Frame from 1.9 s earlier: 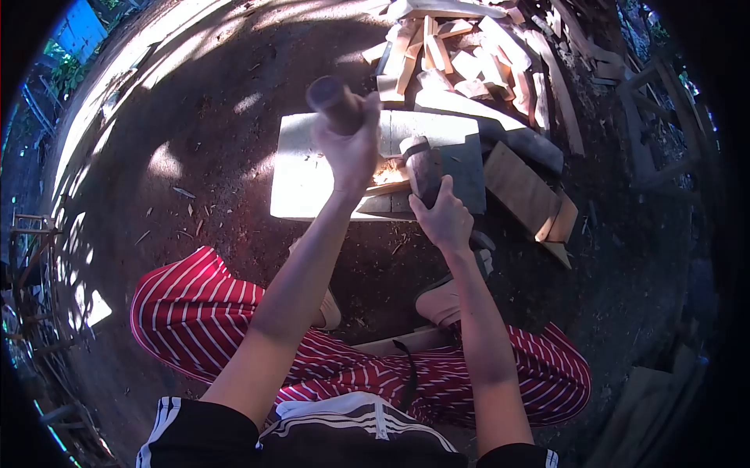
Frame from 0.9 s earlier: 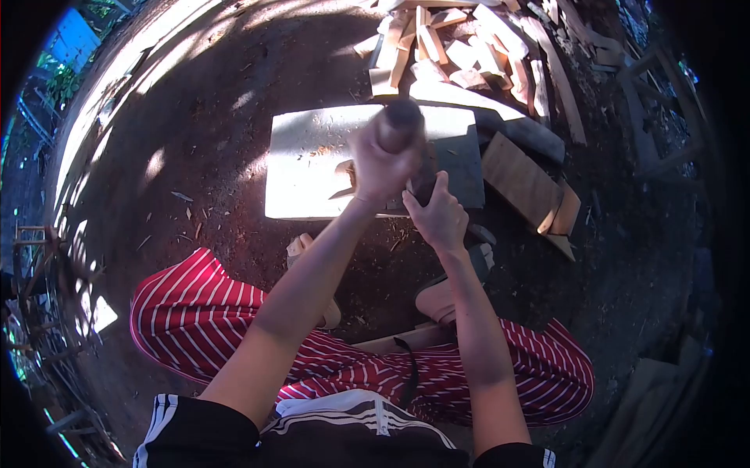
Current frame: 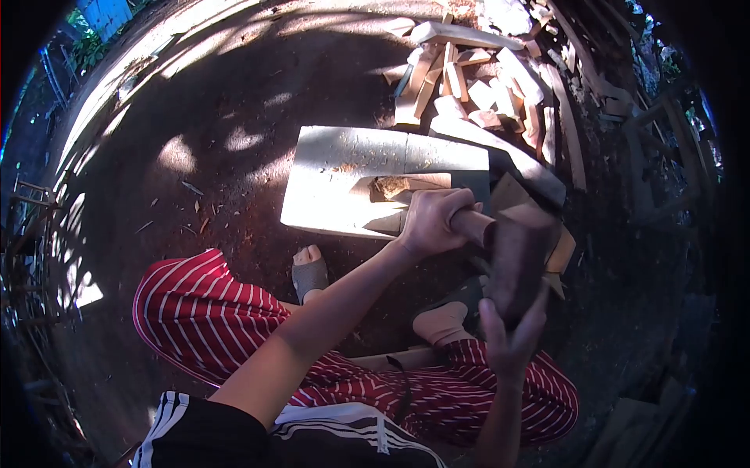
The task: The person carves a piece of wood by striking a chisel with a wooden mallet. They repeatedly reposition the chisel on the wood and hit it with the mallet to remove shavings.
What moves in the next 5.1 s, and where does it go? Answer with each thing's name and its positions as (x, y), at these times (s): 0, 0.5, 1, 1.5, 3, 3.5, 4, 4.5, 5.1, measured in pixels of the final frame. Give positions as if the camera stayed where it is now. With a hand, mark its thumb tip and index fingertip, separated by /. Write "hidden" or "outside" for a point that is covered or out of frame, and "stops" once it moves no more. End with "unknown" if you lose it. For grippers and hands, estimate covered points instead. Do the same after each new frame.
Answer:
wooden-handled chisel: (448, 218) (410, 174) (357, 147) (398, 145) (425, 173) (454, 219) (452, 224) (441, 209) (373, 138)
dark wooden block mallet: (519, 264) (472, 204) (429, 194) (429, 194) (563, 191) (508, 260) (545, 282) (536, 239) (439, 198)
left hand: (482, 213)/(464, 210) (441, 159)/(429, 168) (378, 120)/(367, 126) (429, 135)/(419, 143) (453, 174)/(443, 160) (478, 228)/(472, 212) (473, 234)/(472, 218) (475, 206)/(460, 205) (400, 114)/(389, 120)
right hand: (493, 303)/(522, 273) (456, 222)/(469, 213) (418, 220)/(448, 210) (418, 219)/(447, 211) (521, 222)/(535, 193) (486, 295)/(508, 272) (492, 299)/(511, 276) (503, 253)/(507, 234) (427, 223)/(456, 213)

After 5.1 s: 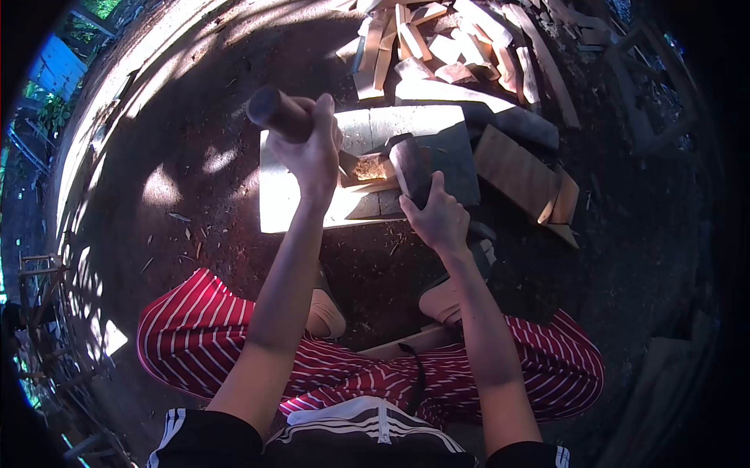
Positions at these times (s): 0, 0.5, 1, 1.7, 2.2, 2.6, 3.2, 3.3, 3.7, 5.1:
wooden-handled chisel: (306, 133) (344, 127) (354, 130) (369, 129) (359, 126) (362, 125) (428, 197) (425, 202) (429, 203) (303, 131)
dark wooden block mallet: (412, 171) (415, 165) (416, 165) (417, 165) (417, 164) (417, 165) (620, 278) (491, 253) (512, 248) (415, 161)
left hand: (328, 98)/(318, 108) (374, 106)/(366, 118) (385, 111)/(377, 124) (400, 114)/(391, 127) (387, 108)/(374, 114) (393, 109)/(379, 115) (460, 201)/(449, 184) (469, 187)/(450, 189) (455, 213)/(453, 192) (324, 93)/(314, 106)
right hand: (405, 200)/(435, 183) (411, 195)/(439, 179) (410, 196)/(438, 180) (409, 195)/(438, 179) (410, 196)/(439, 178) (410, 196)/(439, 178) (594, 285)/(589, 231) (507, 300)/(529, 250) (494, 289)/(515, 252) (411, 193)/(442, 176)

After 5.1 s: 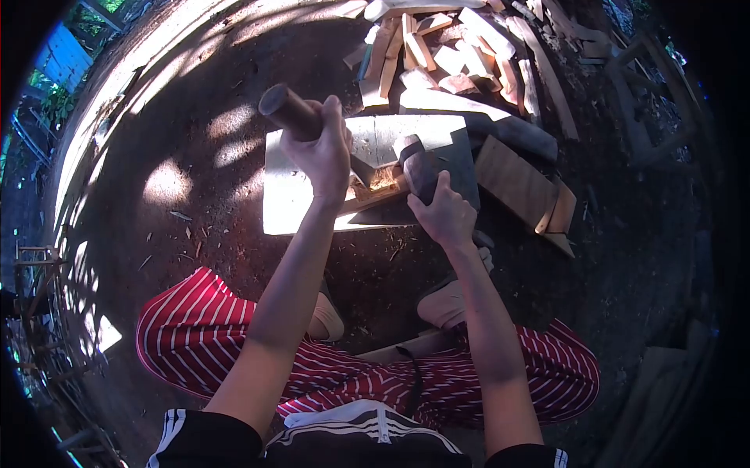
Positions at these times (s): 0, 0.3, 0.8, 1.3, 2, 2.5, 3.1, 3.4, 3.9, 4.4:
wooden-handled chisel: (314, 133) (343, 132) (367, 128) (430, 159) (445, 199) (436, 199) (390, 151) (333, 146) (333, 131) (342, 131)
dark wooden block mallet: (418, 168) (417, 169) (419, 169) (469, 198) (585, 284) (586, 267) (427, 186) (413, 170) stops
left hand: (336, 98)/(326, 110) (366, 102)/(358, 113) (395, 110)/(382, 116) (458, 155)/(446, 139) (472, 206)/(472, 189) (468, 202)/(455, 190) (422, 147)/(409, 139) (354, 119)/(348, 130) (357, 93)/(346, 106) (348, 106)/(346, 111)
right hand: (413, 200)/(444, 184) (413, 199)/(443, 183) (413, 200)/(441, 187) (416, 199)/(444, 184) (532, 301)/(536, 275) (525, 297)/(555, 234) (409, 199)/(439, 182) (407, 202)/(437, 185) stops

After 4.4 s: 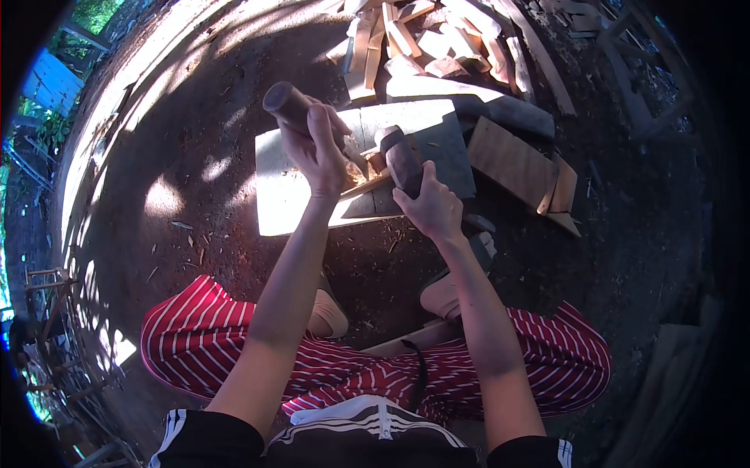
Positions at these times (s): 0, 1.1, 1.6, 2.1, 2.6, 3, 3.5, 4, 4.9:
wooden-handled chisel: (313, 128) (339, 106) (336, 109) (356, 108) (364, 128) (366, 121) (368, 112) (358, 88) (288, 130)
dark wooden block mallet: (402, 160) (402, 163) (402, 164) (409, 160) (399, 73) outside (360, 38) (439, 108) (404, 160)
left hand: (314, 102)/(316, 107) (363, 78)/(346, 87) (357, 85)/(347, 97) (382, 87)/(359, 87) (395, 126)/(362, 103) (402, 120)/(374, 102) (403, 101)/(377, 81) (381, 74)/(361, 60) (297, 99)/(286, 104)
right hand: (398, 192)/(426, 175) (398, 194)/(426, 176) (397, 195)/(424, 176) (401, 188)/(424, 172) (435, 144)/(465, 81) (370, 114)/(431, 51) (381, 83)/(419, 19) (432, 134)/(454, 132) (400, 187)/(430, 177)

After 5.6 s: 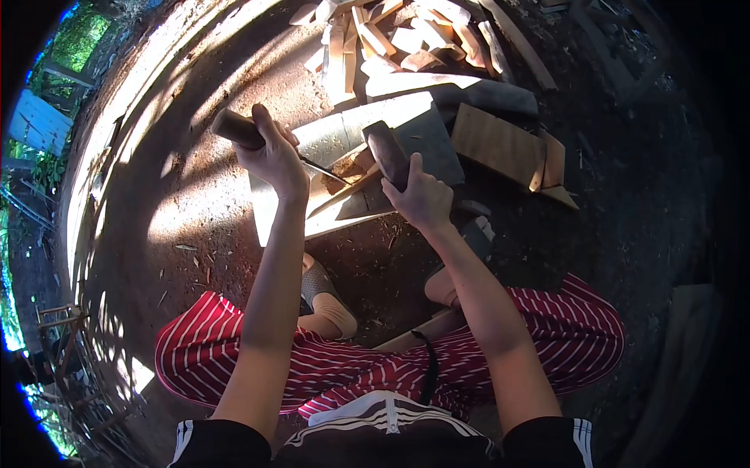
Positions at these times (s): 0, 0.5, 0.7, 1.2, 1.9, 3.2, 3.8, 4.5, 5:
wooden-handled chisel: (272, 146) (301, 117) (304, 110) (311, 102) (324, 113) (316, 131) (313, 134) (335, 131) (369, 134)
dark wooden block mallet: (388, 156) (388, 156) (388, 157) (389, 157) (389, 158) (388, 157) (387, 157) (396, 149) (406, 117)
left hand: (261, 106)/(266, 129) (313, 77)/(303, 96) (316, 73)/(307, 89) (329, 72)/(326, 89) (344, 84)/(336, 98) (334, 97)/(321, 107) (327, 98)/(319, 111) (355, 102)/(342, 108) (396, 124)/(379, 109)
right hand: (388, 184)/(416, 166) (389, 184)/(417, 165) (387, 184)/(416, 165) (386, 184)/(414, 165) (386, 184)/(415, 167) (388, 185)/(417, 167) (388, 185)/(417, 166) (395, 174)/(421, 161) (419, 162)/(441, 101)

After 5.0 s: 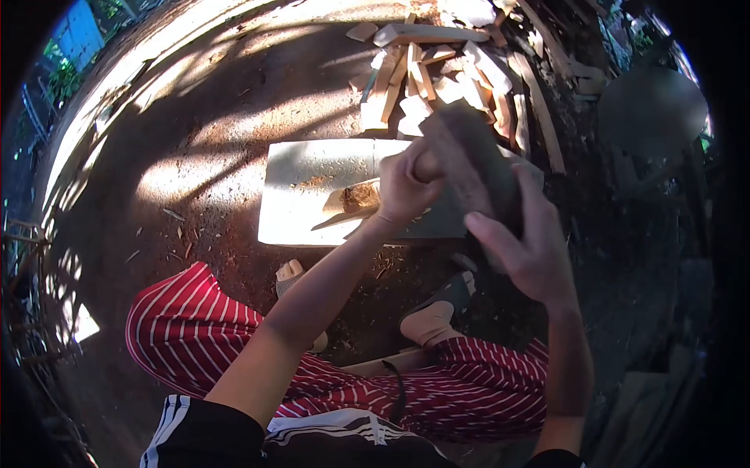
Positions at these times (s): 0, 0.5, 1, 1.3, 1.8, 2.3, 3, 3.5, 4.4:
wooden-handled chisel: (416, 172) (412, 167) (417, 170) (418, 174) (413, 172) (358, 181) (342, 133) (385, 123) (396, 126)
dark wooden block mallet: (475, 175) (567, 134) (546, 138) (549, 146) (500, 159) (417, 175) (404, 185) (406, 186) (420, 181)
left hand: (441, 172)/(433, 154) (448, 163)/(434, 149) (447, 174)/(435, 156) (448, 178)/(438, 155) (444, 175)/(433, 157) (385, 167)/(377, 175) (364, 109)/(357, 125) (417, 114)/(398, 108) (424, 119)/(403, 100)
right hand: (478, 216)/(502, 172) (549, 179)/(552, 124) (504, 198)/(511, 157) (519, 199)/(533, 145) (480, 209)/(514, 153) (410, 199)/(435, 188) (397, 209)/(427, 194) (397, 210)/(426, 198) (412, 194)/(438, 188)

